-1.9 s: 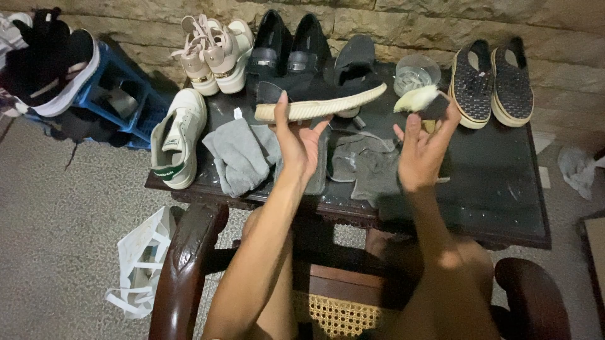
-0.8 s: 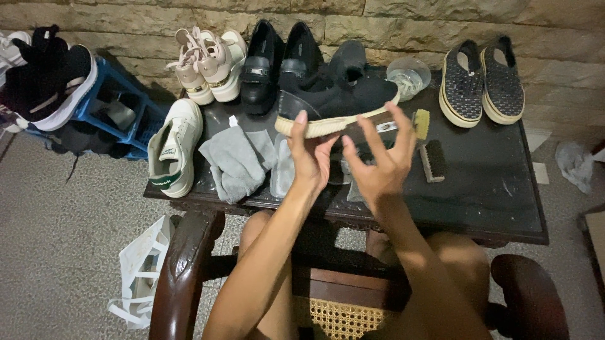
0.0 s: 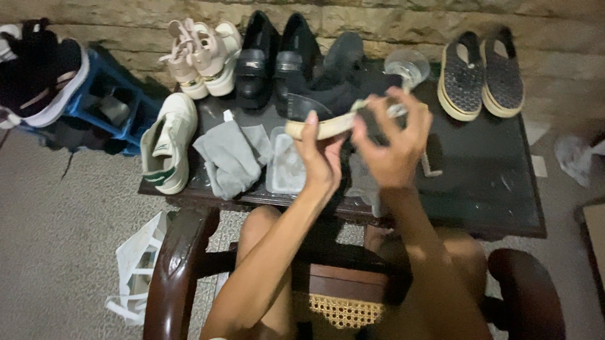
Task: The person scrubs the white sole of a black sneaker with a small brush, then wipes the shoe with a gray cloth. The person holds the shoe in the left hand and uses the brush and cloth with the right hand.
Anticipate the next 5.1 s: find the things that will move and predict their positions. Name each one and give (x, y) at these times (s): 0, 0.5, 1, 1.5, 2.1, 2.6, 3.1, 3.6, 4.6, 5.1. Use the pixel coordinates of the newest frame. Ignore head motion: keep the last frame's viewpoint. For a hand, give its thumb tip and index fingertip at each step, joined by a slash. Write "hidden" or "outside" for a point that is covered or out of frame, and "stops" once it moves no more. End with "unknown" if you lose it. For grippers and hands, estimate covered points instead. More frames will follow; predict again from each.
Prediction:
black sneaker with white sole: (338, 104) (342, 98) (340, 94) (338, 95) (344, 95) (339, 95) stops
brown scrub brush with pale bristles: (381, 114) (353, 131) (366, 122) (380, 105) (363, 124) (400, 104) (383, 112) (372, 124) (367, 120) (391, 109)
left hand: (314, 111)/(309, 107) (306, 108)/(302, 107) (313, 100)/(302, 100) (302, 108)/(304, 107) (308, 108)/(316, 102) (310, 104)/(307, 96) (309, 105)/(306, 101) (308, 108)/(302, 97) (318, 101)/(306, 97) (323, 102)/(308, 97)
right hand: (358, 118)/(367, 100) (329, 144)/(336, 124) (343, 122)/(350, 107) (358, 104)/(365, 88) (338, 124)/(342, 111) (379, 102)/(386, 85) (358, 114)/(363, 98) (344, 130)/(349, 115) (342, 123)/(352, 104) (370, 110)/(381, 89)

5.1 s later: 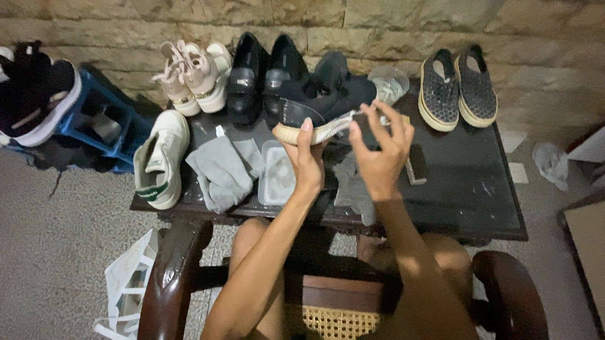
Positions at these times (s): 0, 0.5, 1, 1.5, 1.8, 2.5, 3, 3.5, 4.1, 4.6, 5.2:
black sneaker with white sole: (323, 110) (322, 108) (308, 110) (302, 111) (308, 110) (306, 112) (308, 111) stops
brown scrub brush with pale bristles: (372, 123) (372, 122) (376, 126) (381, 126) (384, 131) (389, 116) (392, 112) (392, 117) (394, 113) (391, 118) (385, 122)
left hand: (310, 118)/(296, 113) (294, 116)/(291, 113) (265, 114)/(272, 108) (257, 113)/(267, 110) (248, 115)/(266, 110) (260, 115)/(270, 111) (265, 115)/(272, 114) (268, 115)/(279, 110) (274, 117)/(283, 112) (275, 119)/(281, 117) (273, 114)/(279, 112)
right hand: (354, 124)/(362, 105) (350, 123)/(354, 108) (352, 129)/(359, 111) (358, 124)/(363, 107) (362, 136)/(370, 115) (366, 118)/(374, 99) (373, 108)/(383, 92) (371, 114)/(383, 97) (375, 112)/(388, 95) (371, 115)/(379, 100) (365, 117)/(377, 106)

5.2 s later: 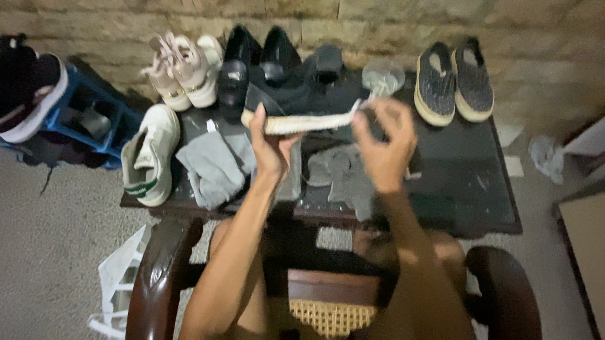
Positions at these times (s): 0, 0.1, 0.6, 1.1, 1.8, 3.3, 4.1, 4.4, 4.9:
brown scrub brush with pale bristles: (376, 117) (396, 103) (363, 124) (386, 106) (373, 123) (397, 104) (383, 119) (388, 115) (380, 119)
left hand: (261, 109)/(268, 107) (257, 114)/(266, 111) (260, 107)/(271, 104) (250, 109)/(264, 104) (245, 106)/(262, 102) (238, 108)/(260, 103) (220, 107)/(251, 102) (223, 109)/(252, 102) (238, 109)/(258, 103)
right hand: (356, 111)/(368, 100) (386, 93)/(399, 85) (340, 126)/(352, 108) (374, 98)/(386, 86) (352, 123)/(364, 103) (388, 99)/(397, 86) (363, 120)/(377, 97) (368, 117)/(380, 95) (358, 118)/(370, 96)

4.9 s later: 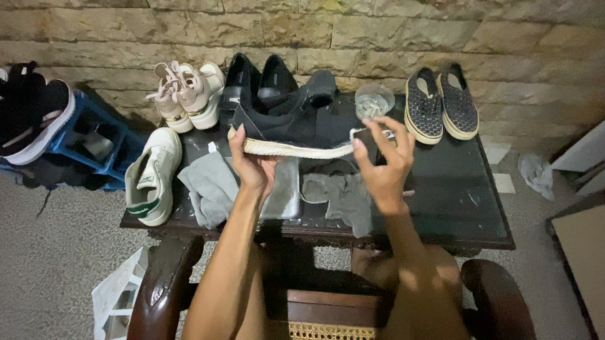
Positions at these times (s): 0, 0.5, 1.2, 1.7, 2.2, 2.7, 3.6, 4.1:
brown scrub brush with pale bristles: (374, 138) (382, 131) (368, 139) (380, 124) (353, 143) (388, 121) (381, 128) (352, 145)
left hand: (242, 128)/(260, 124) (242, 126)/(264, 123) (242, 130)/(258, 124) (244, 130)/(259, 126) (243, 122)/(264, 119) (256, 129)/(272, 124) (255, 128)/(270, 123) (270, 135)/(278, 130)
right hand: (354, 137)/(364, 117) (372, 126)/(381, 112) (349, 140)/(358, 123) (370, 121)/(380, 107) (328, 152)/(341, 131) (379, 118)/(390, 104) (372, 120)/(380, 108) (331, 152)/(341, 133)

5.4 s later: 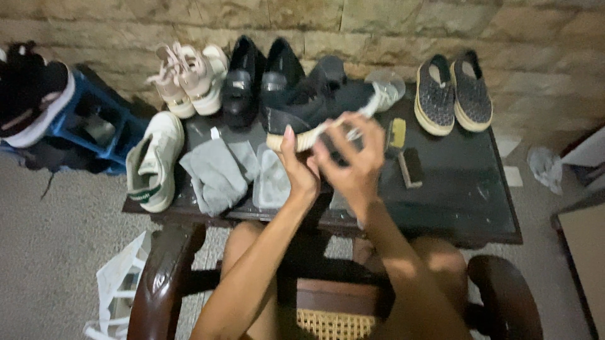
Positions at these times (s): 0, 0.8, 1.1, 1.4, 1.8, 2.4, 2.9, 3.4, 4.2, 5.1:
brown scrub brush with pale bristles: (340, 139) (345, 134) (354, 129) (348, 133) (360, 124) (350, 126) (347, 131) (361, 125) (342, 143) (332, 141)
left hand: (291, 125)/(283, 116) (297, 126)/(289, 118) (301, 128)/(290, 121) (299, 132)/(290, 124) (295, 132)/(290, 121) (290, 131)/(283, 120) (295, 132)/(282, 124) (285, 129)/(276, 121) (293, 134)/(284, 129) (291, 130)/(281, 132)
right hand: (318, 141)/(325, 126) (314, 146)/(330, 129) (321, 141)/(343, 125) (313, 150)/(334, 132) (331, 136)/(352, 119) (321, 139)/(339, 123) (320, 146)/(338, 129) (337, 129)/(347, 112) (320, 150)/(328, 132) (310, 149)/(314, 131)

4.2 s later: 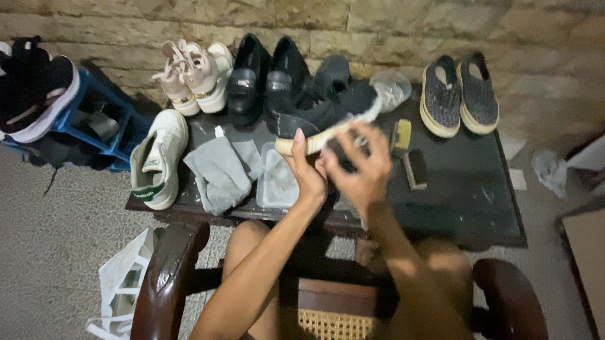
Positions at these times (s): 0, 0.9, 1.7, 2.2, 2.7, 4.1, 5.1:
brown scrub brush with pale bristles: (348, 144) (338, 141) (358, 137) (372, 132) (352, 140) (374, 131) (378, 129)
left hand: (298, 133)/(288, 128) (297, 130)/(286, 131) (316, 131)/(297, 129) (318, 126)/(303, 124) (305, 126)/(296, 126) (306, 124)/(292, 119) (294, 122)/(290, 119)
right hand: (326, 150)/(335, 132) (315, 149)/(320, 131) (339, 135)/(346, 117) (354, 130)/(361, 114) (331, 143)/(337, 127) (353, 127)/(363, 112) (358, 126)/(366, 109)

